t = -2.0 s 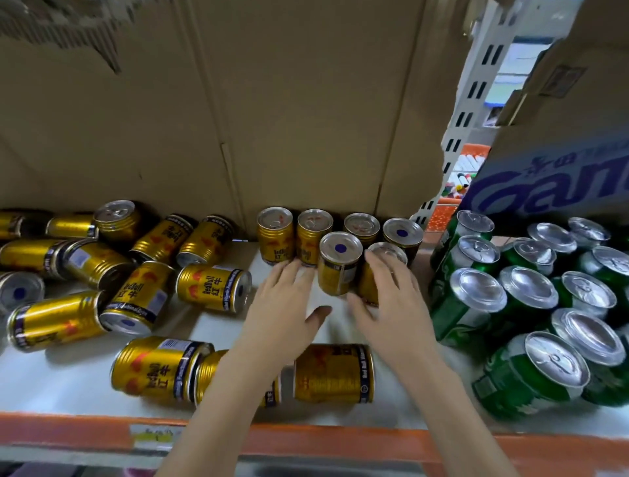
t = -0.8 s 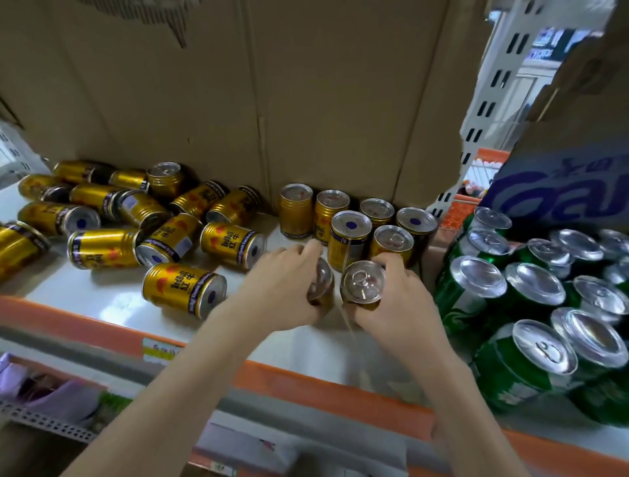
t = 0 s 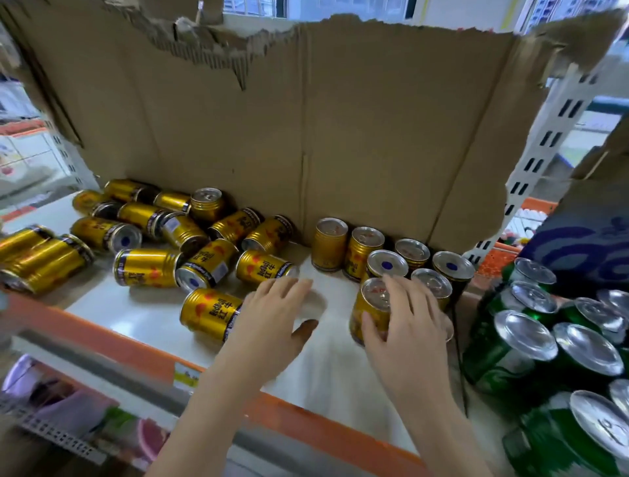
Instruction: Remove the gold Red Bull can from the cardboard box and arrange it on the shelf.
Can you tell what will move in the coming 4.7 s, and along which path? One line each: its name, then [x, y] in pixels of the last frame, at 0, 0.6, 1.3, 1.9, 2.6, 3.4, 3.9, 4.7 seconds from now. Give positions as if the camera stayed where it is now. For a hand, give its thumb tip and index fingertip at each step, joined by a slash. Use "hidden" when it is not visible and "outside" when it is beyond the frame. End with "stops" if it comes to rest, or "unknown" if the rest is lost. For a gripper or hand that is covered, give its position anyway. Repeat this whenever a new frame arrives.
gold Red Bull can: [214, 315] [214, 315] [266, 301] [337, 289] [336, 281] stops
gold Red Bull can: [265, 269] [268, 274] [330, 321] [364, 348] [381, 352] stops
gold Red Bull can: [148, 268] [148, 268] [148, 268] [148, 268] [155, 268] [162, 268] [185, 270] [312, 259]
gold Red Bull can: [207, 266] [207, 266] [207, 266] [207, 266] [207, 266] [216, 262] [240, 282] [331, 312]
left hand: [322, 310]/[317, 264] [208, 324]/[234, 269] [275, 326]/[289, 262] [334, 300]/[352, 248] [180, 270]/[182, 229] [121, 309]/[139, 255] [166, 295]/[179, 250] [309, 266]/[333, 234]
right hand: [367, 319]/[386, 281] [266, 298]/[282, 243] [306, 328]/[337, 282] [344, 339]/[372, 296] [214, 279]/[234, 244] [182, 312]/[201, 264] [214, 291]/[240, 254] [295, 295]/[322, 266]

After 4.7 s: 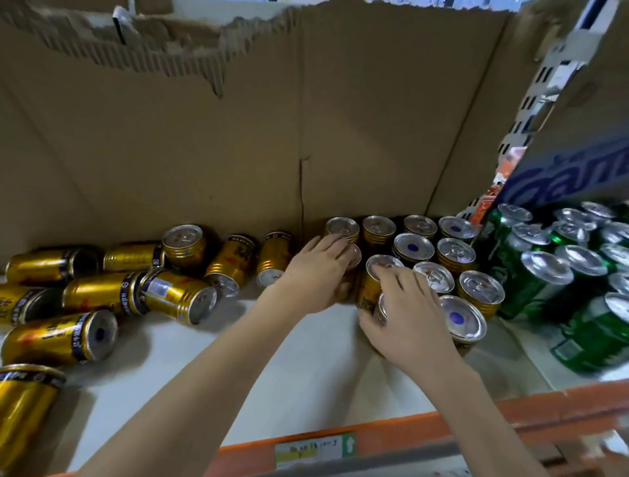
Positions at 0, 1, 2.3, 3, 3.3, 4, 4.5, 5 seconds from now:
gold Red Bull can: [230, 265] [235, 258] [302, 243] stops
gold Red Bull can: [274, 259] [273, 255] [337, 301] stops
gold Red Bull can: [185, 247] [185, 247] [185, 247] [187, 243] [223, 255] [269, 246] stops
gold Red Bull can: [178, 296] [178, 296] [178, 296] [182, 298] [192, 302] [274, 281] [297, 284] [297, 284]
left hand: [351, 276]/[361, 236] [230, 284]/[220, 242] [229, 255]/[221, 231] [195, 316]/[165, 248] [180, 338]/[199, 279] [280, 301]/[264, 253] [298, 306]/[267, 240] [64, 372]/[31, 345]
right hand: [363, 312]/[373, 272] [268, 286]/[261, 250] [260, 276]/[268, 253] [167, 260]/[190, 226] [200, 262]/[225, 225] [313, 254]/[333, 235] [337, 272]/[339, 245] [131, 335]/[132, 293]

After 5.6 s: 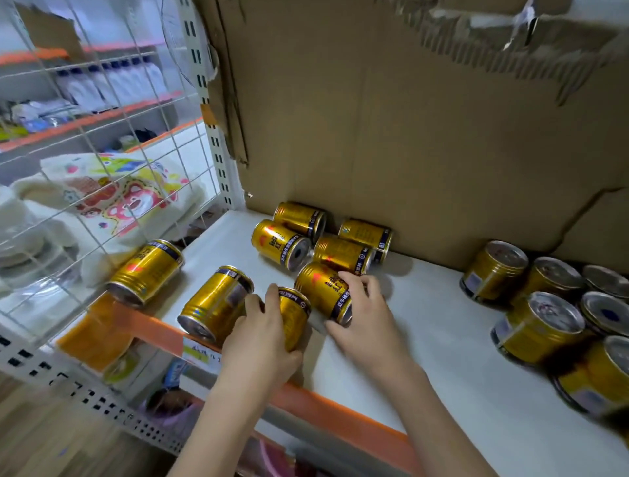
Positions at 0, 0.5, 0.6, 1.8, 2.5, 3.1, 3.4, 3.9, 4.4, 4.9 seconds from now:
gold Red Bull can: [344, 256] [344, 256] [344, 256] [344, 256] [341, 259] [449, 302] [483, 319] [477, 299] [486, 296] [486, 296]
gold Red Bull can: [325, 291] [502, 365] [555, 391] outside stops
gold Red Bull can: [286, 318] [434, 346] [483, 359] [574, 387] stops
gold Red Bull can: [215, 304] [215, 304] [215, 304] [215, 304] [222, 282] [383, 283] [454, 257] [451, 262] stops
left hand: [307, 339]/[275, 275] [454, 367]/[430, 311] [498, 381]/[478, 318] [361, 358]/[352, 315] [248, 290]/[239, 248] [396, 293]/[404, 234] [460, 270]/[470, 222] [434, 263]/[429, 219] [312, 259]/[296, 226] [290, 261]/[305, 229]
right hand: [325, 317]/[336, 268] [479, 373]/[515, 319] [525, 395]/[564, 336] [427, 343]/[432, 313] [334, 280]/[355, 233] [437, 311]/[458, 265] [475, 325]/[491, 272] [469, 287]/[494, 246] [356, 257]/[362, 221] [356, 259]/[372, 225]

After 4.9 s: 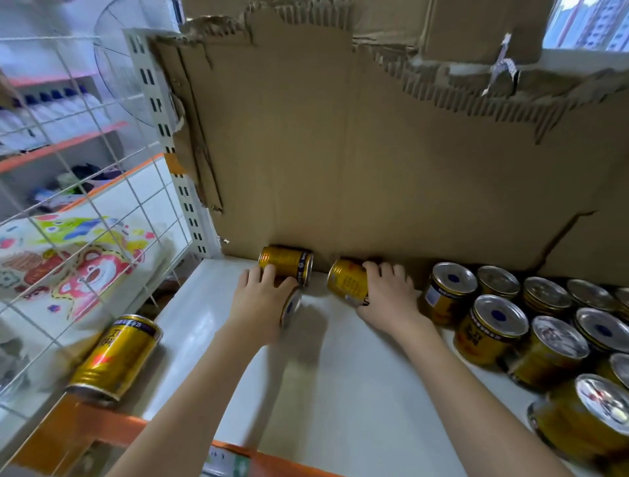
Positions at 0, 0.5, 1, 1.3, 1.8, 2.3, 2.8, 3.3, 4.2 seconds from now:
gold Red Bull can: [352, 281] [403, 343] [560, 442] [563, 445] [567, 455] stops
gold Red Bull can: [286, 264] [286, 264] [286, 264] [286, 264] [286, 264] [286, 264] [280, 264] [276, 280] [447, 339]
gold Red Bull can: [277, 301] [337, 325] [506, 372] [514, 372] [504, 372] stops
gold Red Bull can: [115, 358] [115, 358] [115, 358] [115, 358] [115, 358] [115, 358] [116, 364] [122, 371] [420, 311]
left hand: [283, 312]/[295, 275] [348, 342]/[330, 309] [533, 409]/[508, 337] [514, 407]/[505, 328] [403, 373]/[394, 335] [203, 356]/[190, 326] [177, 330]/[153, 298] [183, 337]/[167, 310] [430, 316]/[423, 273]
right hand: [353, 300]/[364, 261] [394, 353]/[411, 301] [537, 450]/[564, 382] [548, 458]/[560, 402] [479, 406]/[485, 359] [288, 337]/[292, 303] [260, 278]/[269, 239] [262, 295]/[262, 263] [436, 340]/[452, 285]

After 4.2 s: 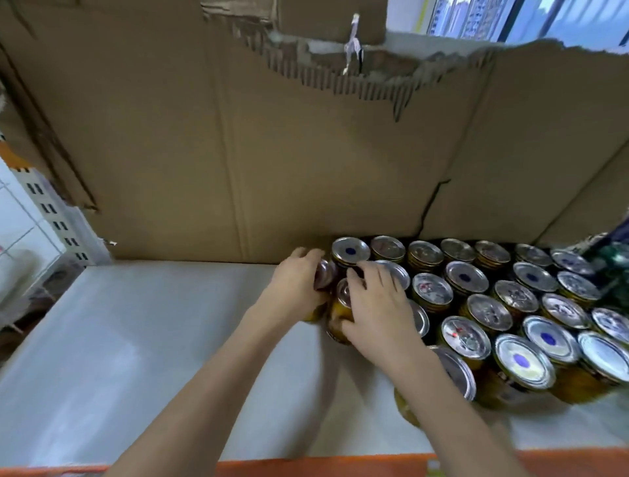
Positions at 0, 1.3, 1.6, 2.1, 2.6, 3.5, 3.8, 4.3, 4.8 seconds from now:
gold Red Bull can: [320, 286] [305, 276] stops
gold Red Bull can: [532, 257] [532, 257] [532, 257] [532, 257] [532, 257] [535, 262] [542, 261] [581, 230] [577, 255]
gold Red Bull can: [572, 264] [572, 264] [572, 264] [572, 264] [569, 262] [564, 260] [589, 272] outside outside
left hand: [329, 290]/[322, 250] [404, 339]/[378, 320] [502, 327]/[463, 312] [575, 341]/[533, 338] [544, 278]/[530, 265] [532, 275]/[521, 251] [539, 274]/[532, 251] [609, 231]/[566, 217] [580, 259]/[575, 216]
right hand: [332, 310]/[344, 257] [486, 351]/[503, 336] [560, 333]/[555, 313] outside/[609, 316] [597, 274]/[582, 257] [579, 279]/[546, 246] [599, 279]/[566, 245] [623, 286]/outside [625, 296]/outside

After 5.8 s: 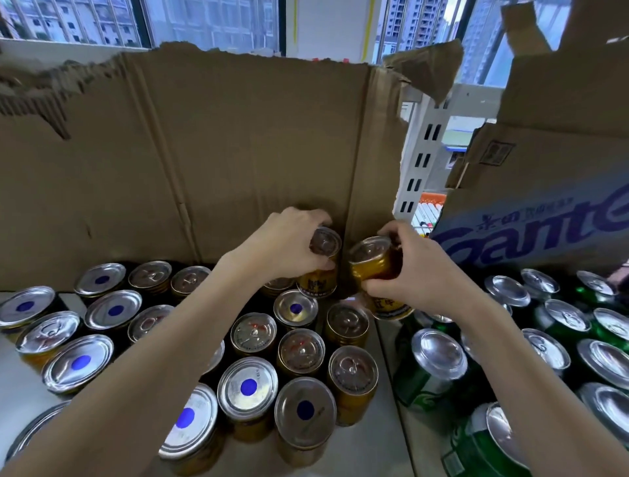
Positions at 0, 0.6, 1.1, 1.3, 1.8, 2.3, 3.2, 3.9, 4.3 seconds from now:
gold Red Bull can: [319, 262] [328, 278] [330, 284] stops
gold Red Bull can: [379, 277] [365, 279] [361, 290] [362, 290] [371, 280] [359, 285] hidden [362, 288] [362, 288]
gold Red Bull can: [295, 311] [295, 311] [300, 313] [302, 314] [306, 316] [306, 313] [298, 313] [295, 298] [304, 296]
gold Red Bull can: [347, 324] [347, 324] [347, 324] [347, 324] [347, 324] [347, 324] [361, 306] [369, 327] [364, 323]
left hand: [339, 261]/[333, 220] [334, 294]/[328, 267] [325, 299]/[322, 278] [319, 292]/[318, 279] [326, 287]/[316, 281] [321, 290]/[315, 282] [327, 323]/[296, 298] [315, 292]/[304, 268] [308, 296]/[300, 254]
right hand: [360, 284]/[371, 228] [359, 300]/[357, 252] [357, 286]/[358, 277] [354, 287]/[356, 282] [356, 255]/[380, 247] [347, 281]/[368, 283] [346, 282]/[369, 272] [340, 297]/[378, 302] [349, 306]/[374, 300]

